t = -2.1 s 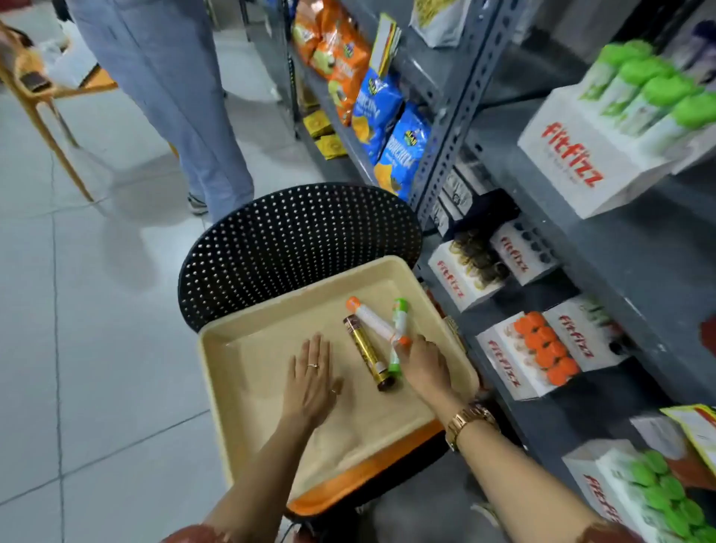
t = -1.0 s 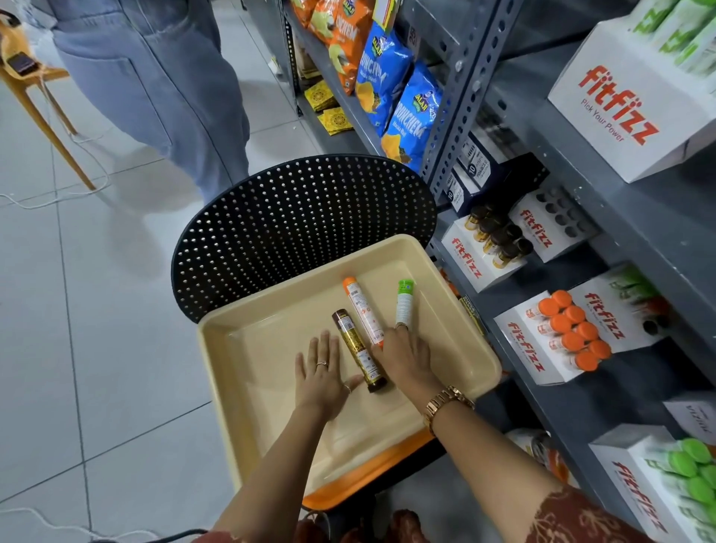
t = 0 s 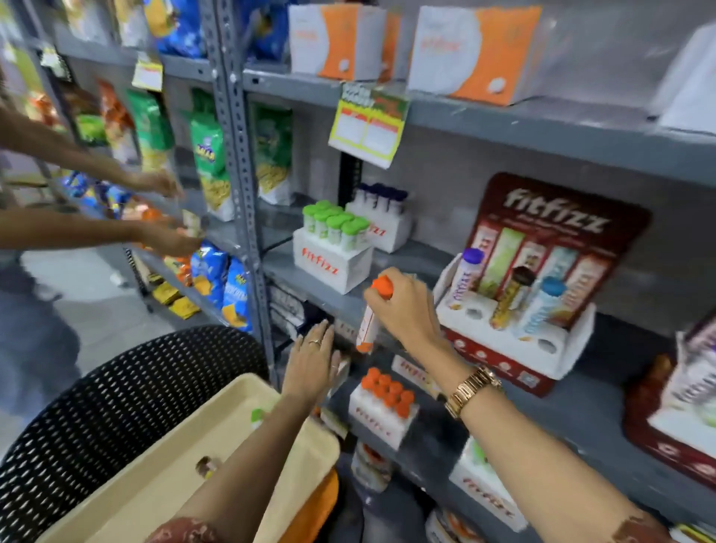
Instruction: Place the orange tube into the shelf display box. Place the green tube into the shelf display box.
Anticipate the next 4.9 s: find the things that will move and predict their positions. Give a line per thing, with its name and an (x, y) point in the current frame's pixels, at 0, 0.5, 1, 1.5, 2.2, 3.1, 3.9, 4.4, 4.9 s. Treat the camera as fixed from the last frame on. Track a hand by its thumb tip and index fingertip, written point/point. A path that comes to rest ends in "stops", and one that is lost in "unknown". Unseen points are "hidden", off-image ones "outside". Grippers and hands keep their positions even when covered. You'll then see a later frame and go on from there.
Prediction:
white tube with orange cap: (373, 317) (492, 286) (503, 289) (507, 287) (568, 315) stops
left hand: (339, 346)/(332, 319) (417, 330)/(412, 309) (422, 338)/(416, 317) (422, 338)/(416, 316) (420, 337)/(415, 316) (405, 336)/(397, 313) (217, 476)/(206, 448) (217, 525)/(189, 498) (216, 525)/(191, 499)
right hand: (375, 288)/(384, 287) (498, 250)/(504, 263) (503, 259)/(506, 262) (504, 254)/(505, 249) (557, 289)/(579, 264) (517, 280)/(526, 256) (278, 407)/(274, 402) (257, 469)/(273, 468) (265, 446)/(282, 444)

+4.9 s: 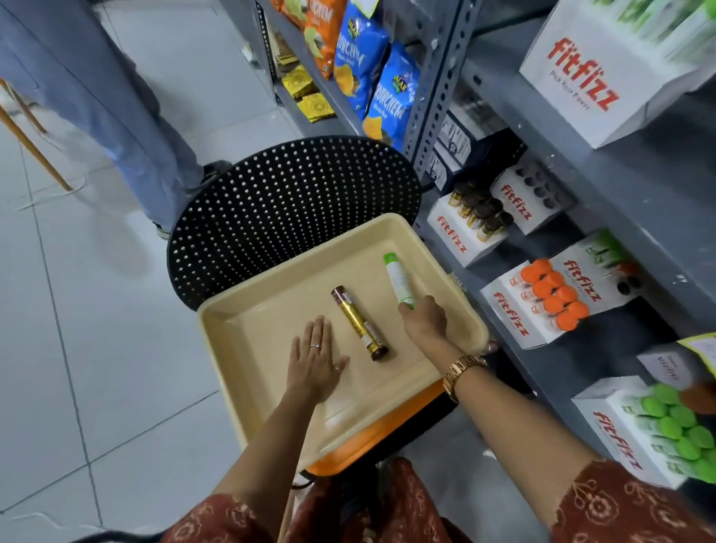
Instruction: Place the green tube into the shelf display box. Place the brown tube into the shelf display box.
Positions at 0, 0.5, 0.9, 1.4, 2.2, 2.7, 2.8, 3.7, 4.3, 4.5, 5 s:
white tube with green cap: (399, 283) (500, 239) outside outside outside outside outside outside outside stops
left hand: (344, 350)/(324, 318) (411, 288)/(402, 247) (581, 239)/(593, 182) outside outside outside/(715, 216) outside outside/(712, 216) (703, 256)/(694, 209) (637, 249)/(637, 204) (394, 302)/(387, 267)
right hand: (404, 303)/(418, 305) (525, 217)/(532, 216) outside outside outside outside outside outside outside outside (502, 268)/(477, 250)

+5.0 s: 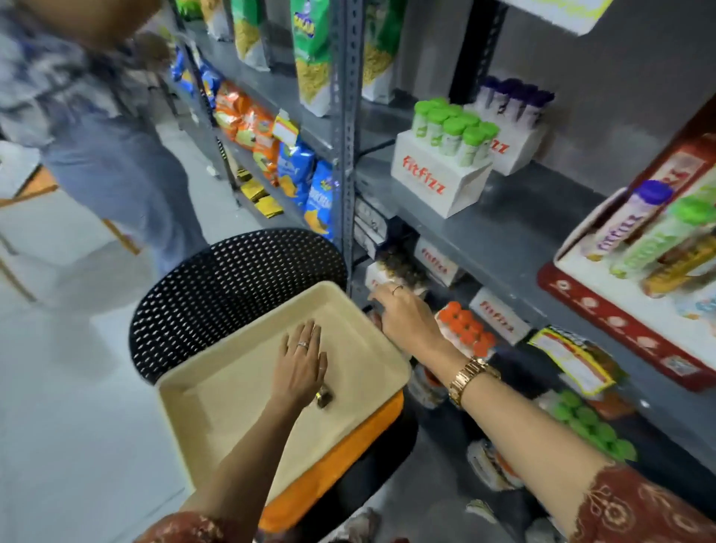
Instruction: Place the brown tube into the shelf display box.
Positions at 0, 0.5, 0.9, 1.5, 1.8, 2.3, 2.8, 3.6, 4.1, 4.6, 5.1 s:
brown and gold tube: (321, 393) (321, 393) (292, 368) (345, 336) (461, 327) outside outside outside outside outside outside
left hand: (322, 349)/(314, 322) (280, 406)/(264, 381) (283, 412)/(264, 386) (314, 358)/(298, 326) (392, 335)/(387, 299) (609, 391)/(620, 354) outside outside stops
right hand: (389, 306)/(372, 296) (314, 384)/(323, 374) (315, 396)/(325, 388) (364, 334)/(369, 326) (460, 310)/(458, 289) outside outside outside outside outside outside

